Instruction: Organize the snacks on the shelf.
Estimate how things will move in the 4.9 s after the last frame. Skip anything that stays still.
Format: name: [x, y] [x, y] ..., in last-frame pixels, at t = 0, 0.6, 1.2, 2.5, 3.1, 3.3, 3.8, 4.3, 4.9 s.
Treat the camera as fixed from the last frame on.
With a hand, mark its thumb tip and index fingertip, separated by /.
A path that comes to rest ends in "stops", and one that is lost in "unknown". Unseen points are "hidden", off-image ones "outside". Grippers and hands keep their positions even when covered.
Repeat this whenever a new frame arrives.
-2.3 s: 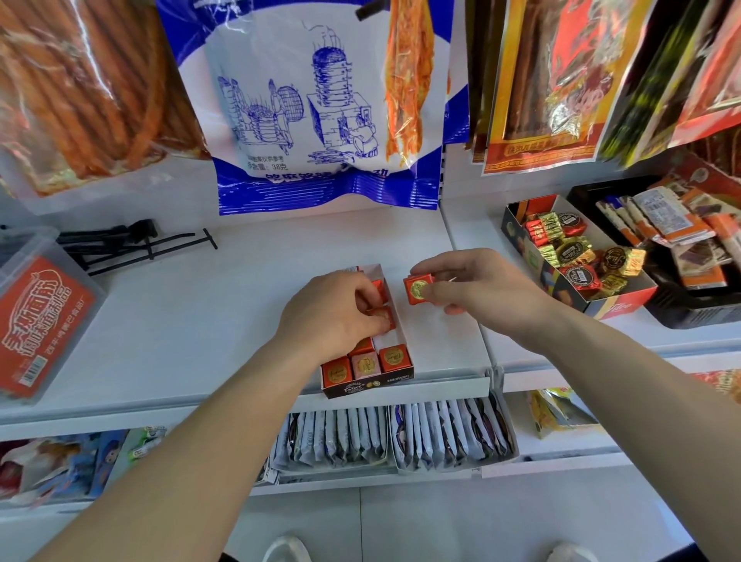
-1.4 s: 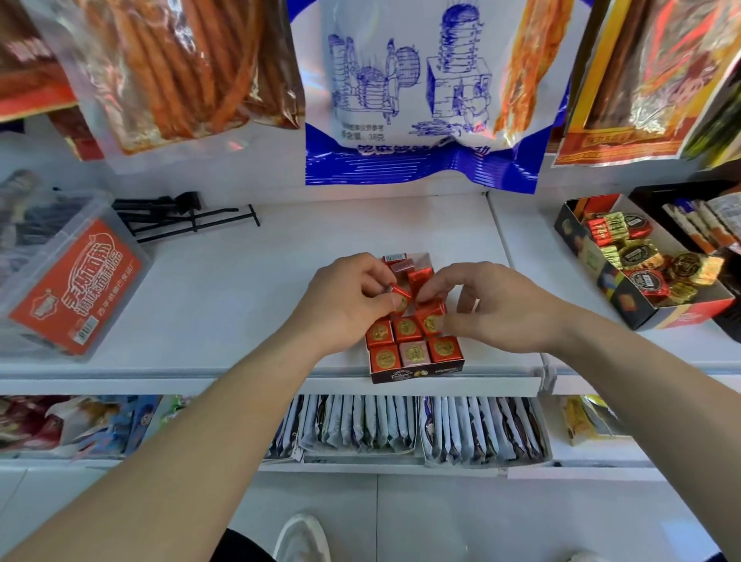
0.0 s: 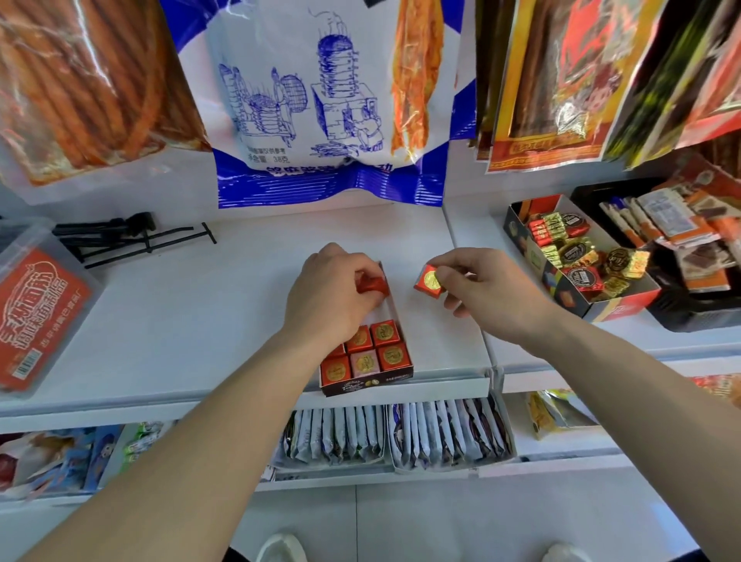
red cube candy with gold seal: [430, 280] [400, 290] [387, 292] [382, 309] stops
red cube candy with gold seal: [373, 284] [350, 287] [360, 282] hidden hidden hidden hidden hidden hidden
red cube candy with gold seal: hidden hidden hidden hidden [353, 278] [354, 276] [332, 288] [326, 294] [341, 282]
red cube candy with gold seal: hidden hidden hidden hidden hidden hidden [358, 287] [361, 268] [389, 278]
left hand: [382, 285]/[381, 267] [357, 284]/[367, 268] [361, 286]/[357, 259] [384, 296]/[392, 282] [362, 285]/[353, 269] [349, 277]/[344, 264] [342, 293]/[344, 270] [340, 298]/[337, 278] [339, 289]/[337, 259]
right hand: [442, 266]/[426, 265] [405, 292]/[396, 279] [390, 304]/[390, 286] [410, 294]/[407, 297] [389, 288]/[385, 286] [396, 275]/[382, 275] [353, 279]/[352, 263] [356, 265]/[359, 259] [388, 277]/[377, 268]

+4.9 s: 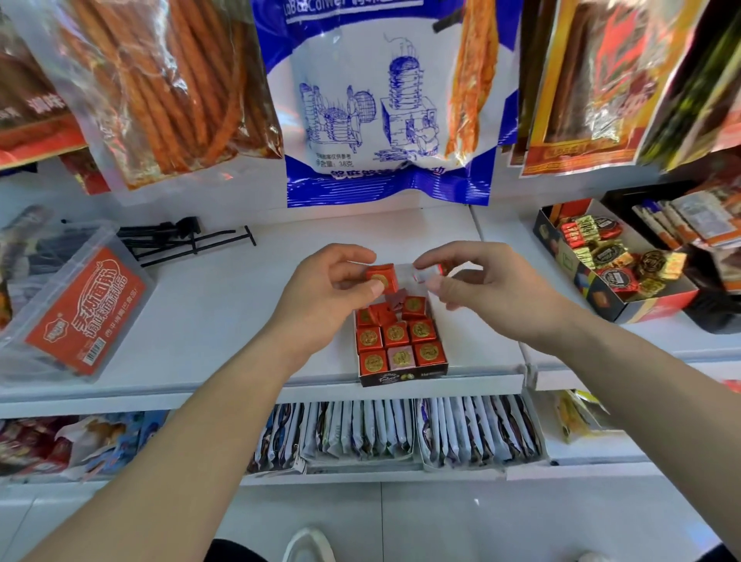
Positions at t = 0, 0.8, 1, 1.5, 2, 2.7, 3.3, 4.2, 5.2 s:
red cube candy with gold seal: [381, 279] [411, 284] [411, 277] [399, 279] [396, 278] [401, 294] hidden hidden [364, 311]
red cube candy with gold seal: [427, 276] [446, 284] [429, 289] [430, 273] [414, 273] [406, 281] [449, 265] [437, 271] [385, 284]
red cube candy with gold seal: [366, 317] [366, 317] [366, 317] [366, 317] [366, 317] [366, 317] [370, 318] [377, 318] [352, 285]
left hand: [379, 286]/[377, 258] [413, 288]/[424, 261] [407, 285]/[416, 262] [388, 276]/[397, 261] [393, 276]/[399, 260] [395, 278]/[403, 264] [412, 292]/[425, 284] [395, 288]/[400, 271] [355, 281]/[345, 269]
right hand: [426, 275]/[416, 266] [445, 289]/[436, 264] [434, 296]/[445, 262] [436, 267]/[424, 258] [424, 281]/[430, 273] [416, 279]/[406, 259] [454, 260]/[453, 253] [439, 263]/[440, 258] [384, 280]/[377, 270]

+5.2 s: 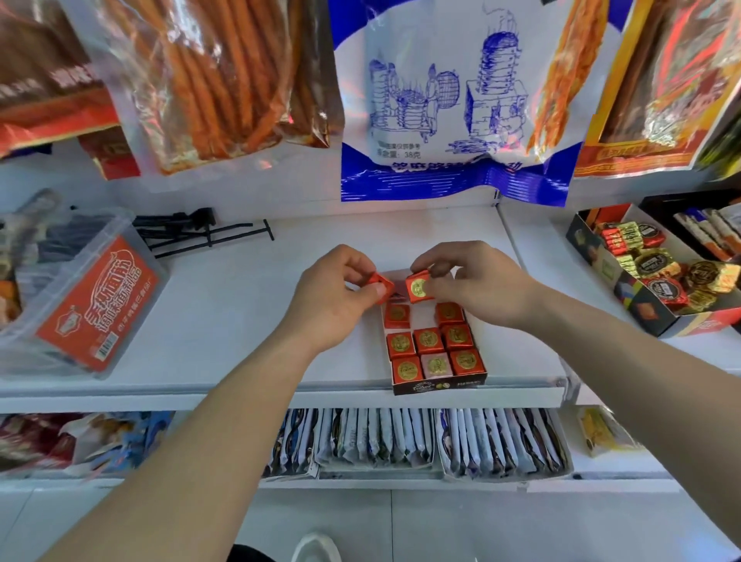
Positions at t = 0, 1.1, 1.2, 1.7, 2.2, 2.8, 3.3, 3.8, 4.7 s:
red cube candy with gold seal: [397, 314] [397, 314] [397, 314] [397, 316] [399, 314] [400, 281] [415, 275] [417, 285] hidden
red cube candy with gold seal: [419, 286] [432, 316] stops
red cube candy with gold seal: [381, 286] [397, 285] [403, 283] [458, 272] [458, 273] [454, 281] [452, 271] [438, 274] [412, 316]
left hand: [386, 282]/[375, 268] [396, 287]/[395, 269] [401, 283]/[398, 264] [410, 310]/[397, 298] [410, 319]/[402, 301] [406, 289]/[404, 261] [408, 282]/[407, 258] [424, 282]/[412, 266] [406, 308]/[405, 301]
right hand: [418, 282]/[410, 271] [410, 261]/[404, 283] [409, 263]/[406, 287] [457, 252]/[448, 255] [457, 269]/[444, 257] [441, 293]/[432, 274] [443, 278]/[439, 250] [423, 291]/[429, 262] [435, 291]/[425, 291]

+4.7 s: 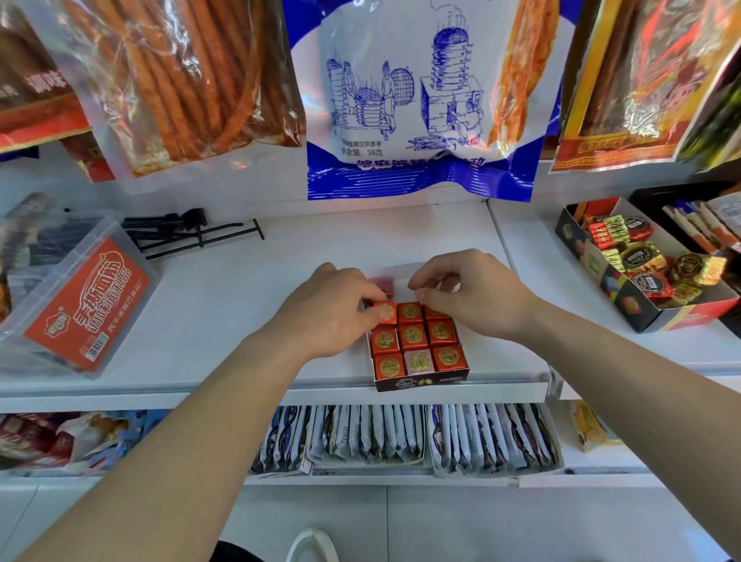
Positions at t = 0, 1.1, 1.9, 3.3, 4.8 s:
red cube candy with gold seal: [384, 313] [367, 302] stops
pink cube candy: [382, 286] [384, 274] [379, 300] [307, 285] [307, 285]
open carton of red and gold chocolates: [645, 264] [645, 264] [645, 264] [648, 266] [588, 288]
gold foil square chocolate: [688, 265] [688, 265] hidden hidden [546, 271]
gold foil square chocolate: [711, 269] [711, 269] hidden hidden [622, 296]
left hand: [390, 305]/[391, 298] [398, 274]/[388, 264] [367, 312]/[365, 301] [668, 333]/[678, 285] [542, 265]/[558, 248]
right hand: [419, 288]/[409, 288] [425, 255]/[413, 260] [385, 279]/[376, 282] [719, 321]/[699, 275] [589, 297]/[594, 272]

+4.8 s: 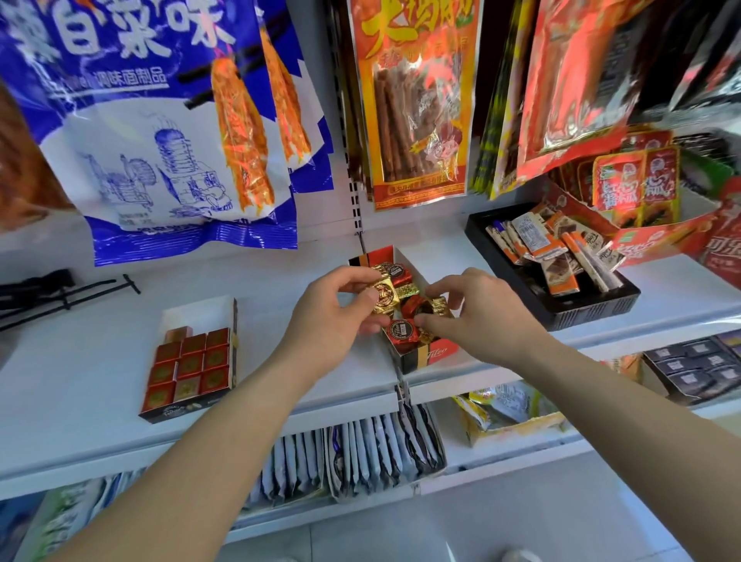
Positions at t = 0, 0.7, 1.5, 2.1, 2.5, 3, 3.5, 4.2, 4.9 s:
gold foil square chocolate: [383, 294] [376, 295] [418, 286] [445, 302] [417, 292] [405, 293] [431, 316] [419, 330] [419, 330]
gold foil square chocolate: [438, 308] [422, 280] [472, 270] [486, 282] [452, 296] [417, 305] [432, 303] [421, 302] [439, 291]
left hand: [371, 291]/[383, 275] [367, 292]/[375, 275] [409, 281]/[426, 269] [467, 308]/[453, 299] [408, 301]/[427, 276] [402, 292]/[407, 277] [432, 303]/[430, 294] [415, 296]/[414, 285] [402, 311]/[420, 316]
right hand: [417, 312]/[424, 290] [432, 285]/[429, 264] [472, 271]/[473, 260] [485, 281]/[485, 273] [454, 295]/[442, 281] [419, 308]/[410, 289] [451, 267]/[440, 271] [432, 291]/[423, 282] [440, 284]/[440, 281]

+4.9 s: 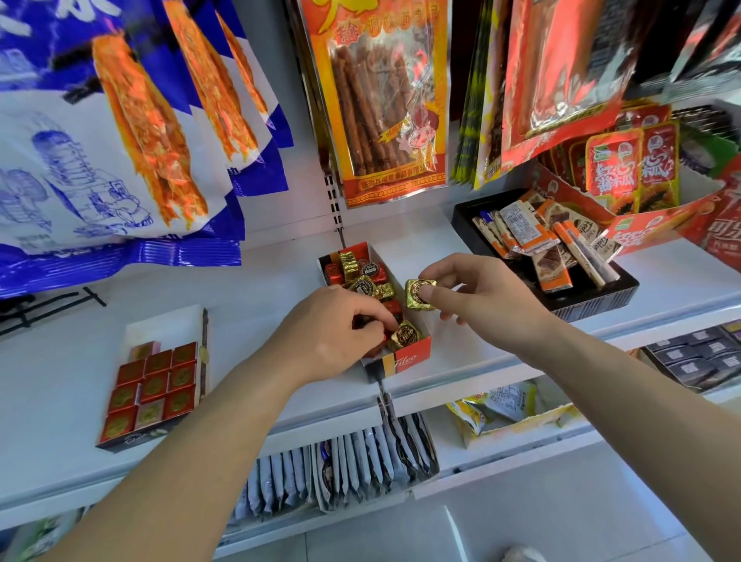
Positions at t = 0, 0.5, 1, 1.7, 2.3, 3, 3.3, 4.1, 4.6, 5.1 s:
gold foil square chocolate: [420, 294] [401, 322] [395, 335] [406, 334] stops
gold foil chocolate with dark label: [362, 286] [362, 286] [359, 286] [363, 284] [414, 280] [396, 281] [396, 273] [393, 269] [410, 275] [404, 288]
gold foil square chocolate: hidden hidden hidden hidden [354, 309] [360, 279] [356, 272] [376, 283] [408, 291] [401, 302]
left hand: [381, 317]/[402, 322] [368, 320]/[383, 311] [374, 296]/[362, 283] [372, 300]/[365, 269] [356, 313]/[366, 292] [354, 269]/[357, 261] [364, 287]/[359, 259] [389, 306]/[377, 249] [378, 332]/[381, 324] [376, 336]/[378, 320]
right hand: [421, 287]/[421, 283] [396, 309]/[390, 301] [391, 315]/[390, 316] [397, 271]/[393, 272] [417, 281]/[412, 267] [402, 286]/[398, 266] [403, 278]/[402, 261] [398, 262]/[388, 266] [409, 274]/[410, 271] [401, 288]/[403, 285]

